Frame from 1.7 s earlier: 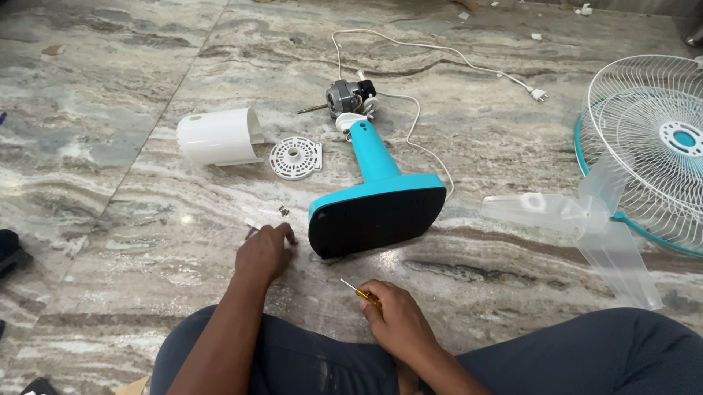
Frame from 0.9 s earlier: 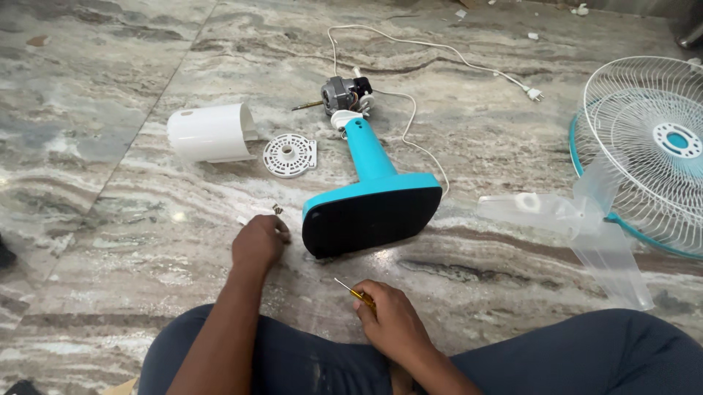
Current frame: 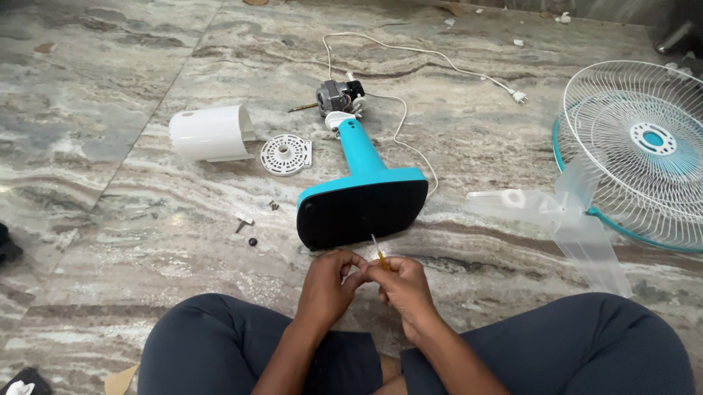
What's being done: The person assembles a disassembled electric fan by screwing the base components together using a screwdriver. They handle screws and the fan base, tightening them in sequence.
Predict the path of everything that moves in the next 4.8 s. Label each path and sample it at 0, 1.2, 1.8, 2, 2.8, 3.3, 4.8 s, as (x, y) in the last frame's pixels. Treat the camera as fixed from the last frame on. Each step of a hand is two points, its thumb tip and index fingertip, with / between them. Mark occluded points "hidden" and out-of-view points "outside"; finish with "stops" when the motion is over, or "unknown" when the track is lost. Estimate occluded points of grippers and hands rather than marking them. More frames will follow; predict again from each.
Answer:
yellow-handled screwdriver: (381, 257) (394, 250) (380, 259) (383, 257) (377, 263) (366, 274) (379, 268)
black rubber foot: hidden (357, 259) (348, 266) (346, 268) (342, 268) hidden (359, 274)
left hand: (367, 275)/(360, 267) (352, 257)/(360, 248) (360, 272)/(357, 263) (358, 272)/(357, 265) (354, 268)/(353, 265) (347, 263)/(358, 273) (238, 235)/(228, 238)
right hand: (367, 268)/(365, 274) (375, 259)/(371, 254) (357, 270)/(362, 270) (360, 269)/(366, 268) (358, 273)/(359, 265) (349, 280)/(347, 279) (356, 280)/(360, 272)

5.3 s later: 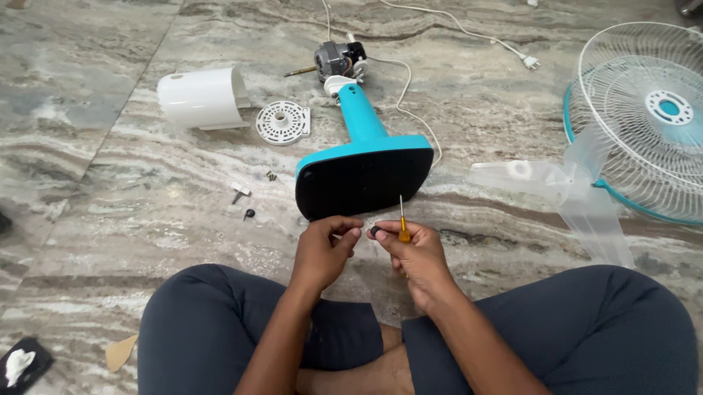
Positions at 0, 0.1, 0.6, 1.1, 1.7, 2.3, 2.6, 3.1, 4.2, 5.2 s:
yellow-handled screwdriver: (403, 228) (400, 227) (394, 226) (431, 212) (444, 206) (435, 200) (433, 205) (441, 220) (420, 230) (412, 215)
turquoise fan body with black base and motor: (362, 148) (362, 148) (362, 148) (362, 148) (363, 139) (351, 134) (339, 126) (324, 126) (306, 154) (291, 173)
black rubber foot: (375, 230) (371, 232) (368, 233) (416, 210) (429, 204) (418, 205) (414, 208) (413, 210) (394, 211) (384, 218)
left hand: (356, 233)/(358, 225) (359, 230)/(362, 225) (364, 229)/(365, 230) (375, 228)/(361, 228) (350, 190)/(328, 206) (324, 183)/(320, 177) (360, 185)/(341, 170) (384, 210)/(356, 183) (378, 215)/(353, 191) (370, 222)/(354, 207)
right hand: (377, 234)/(375, 230) (375, 234)/(372, 230) (373, 235)/(370, 231) (415, 212)/(411, 214) (426, 206)/(424, 206) (419, 209)/(418, 204) (419, 212)/(413, 207) (411, 212)/(411, 208) (397, 219)/(402, 204) (385, 220)/(395, 214)

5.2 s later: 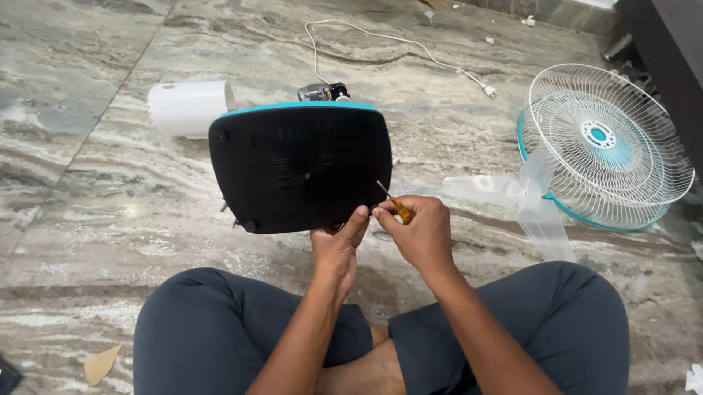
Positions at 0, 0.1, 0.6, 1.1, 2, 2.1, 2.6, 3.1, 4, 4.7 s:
yellow-handled screwdriver: (399, 206) (397, 209) (404, 211) (414, 219) (405, 208) (406, 207) (401, 239) (396, 252) (402, 246) (401, 245)
left hand: (362, 212)/(346, 200) (366, 209)/(349, 197) (372, 220)/(351, 200) (374, 212)/(355, 201) stops
right hand: (376, 210)/(384, 206) (375, 212)/(384, 209) (379, 213)/(387, 209) (387, 220)/(391, 220) (378, 210)/(382, 212) (378, 209)/(382, 214) (400, 253)/(409, 235) (394, 259)/(399, 244) (395, 247)/(403, 237) (394, 248)/(401, 235)

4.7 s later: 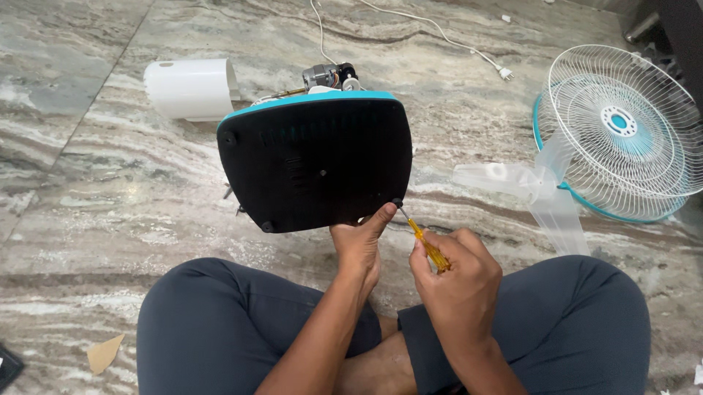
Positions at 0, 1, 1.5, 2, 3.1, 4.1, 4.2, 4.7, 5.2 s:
yellow-handled screwdriver: (425, 241) (423, 239) (418, 238) (418, 242) (419, 239) (424, 232) (424, 232) (424, 236) (440, 231)
turquoise fan body with black base and motor: (316, 155) (319, 155) (321, 155) (324, 158) (337, 156) (335, 160) (337, 158) (341, 158) (348, 159)
black rubber foot: (398, 203) (398, 203) (398, 204) (399, 207) (402, 212) stops
left hand: (396, 208)/(366, 186) (397, 207)/(367, 188) (396, 207)/(367, 188) (398, 210)/(369, 191) (398, 213)/(372, 195) stops
right hand: (418, 245)/(426, 230) (416, 242)/(423, 230) (409, 236)/(420, 239) (410, 241)/(417, 232) (414, 241)/(421, 239) (421, 237)/(422, 221) (423, 241)/(425, 223) (416, 234)/(421, 224) (429, 213)/(434, 231)

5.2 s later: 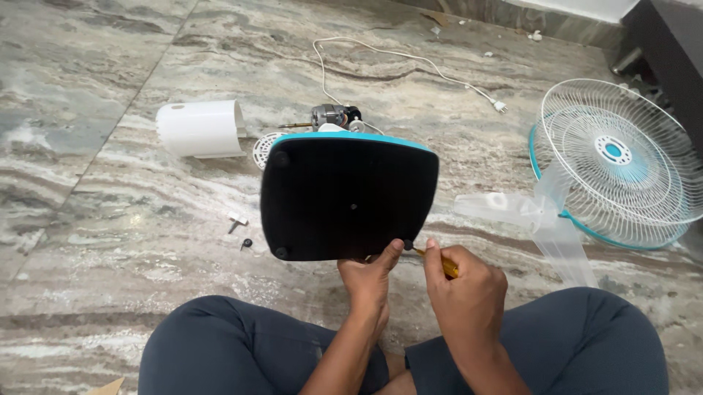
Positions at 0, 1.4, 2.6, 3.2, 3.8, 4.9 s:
yellow-handled screwdriver: (442, 262) (420, 258) (433, 255) (452, 240) (458, 237) (424, 227)
turquoise fan body with black base and motor: (348, 191) (346, 188) (343, 188) (367, 195) (374, 202) (358, 201)
black rubber foot: (408, 245) (404, 238) (402, 238) (411, 248) (419, 256) hidden
left hand: (402, 242)/(376, 229) (394, 237)/(369, 225) (391, 237)/(360, 221) (406, 254)/(386, 245) (407, 258)/(390, 247) (396, 253)/(398, 256)
right hand: (430, 245)/(436, 262) (427, 258)/(426, 284) (439, 265)/(429, 262) (416, 251)/(441, 247) (424, 235)/(440, 228) (396, 238)/(411, 216)

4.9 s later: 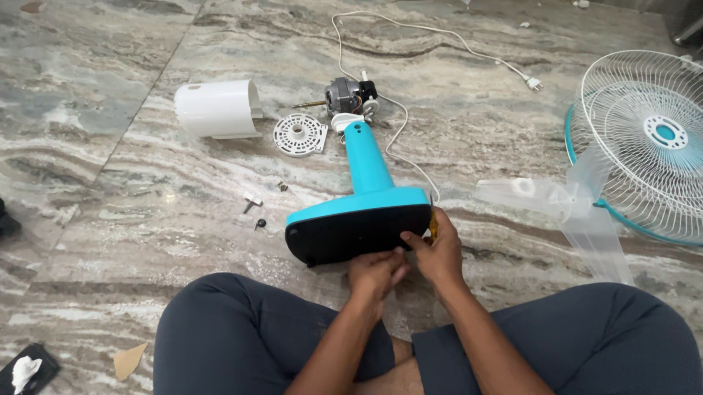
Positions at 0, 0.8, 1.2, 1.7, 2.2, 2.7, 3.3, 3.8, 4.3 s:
yellow-handled screwdriver: (433, 224) (452, 223) (443, 223) (452, 223) (477, 226) (429, 259) (417, 255) (427, 255) (429, 251)
black rubber foot: (261, 223) hidden hidden hidden (247, 202) (376, 251) (383, 252) (387, 254) (392, 254)
small metal screw: (256, 227) hidden hidden hidden hidden (389, 265) (392, 261) stops
left hand: (403, 250)/(405, 253) (247, 213)/(251, 213) (253, 211)/(256, 212) (250, 216)/(253, 218) (249, 210)/(242, 211) (383, 258)/(385, 256) (388, 259)/(392, 257) stops
right hand: (403, 235)/(420, 212) (429, 234)/(440, 214) (423, 233)/(432, 219) (431, 228)/(440, 216) (446, 235)/(452, 225) (395, 270)/(395, 265) (390, 265)/(396, 264) (396, 261)/(399, 254) (399, 261)/(403, 253)

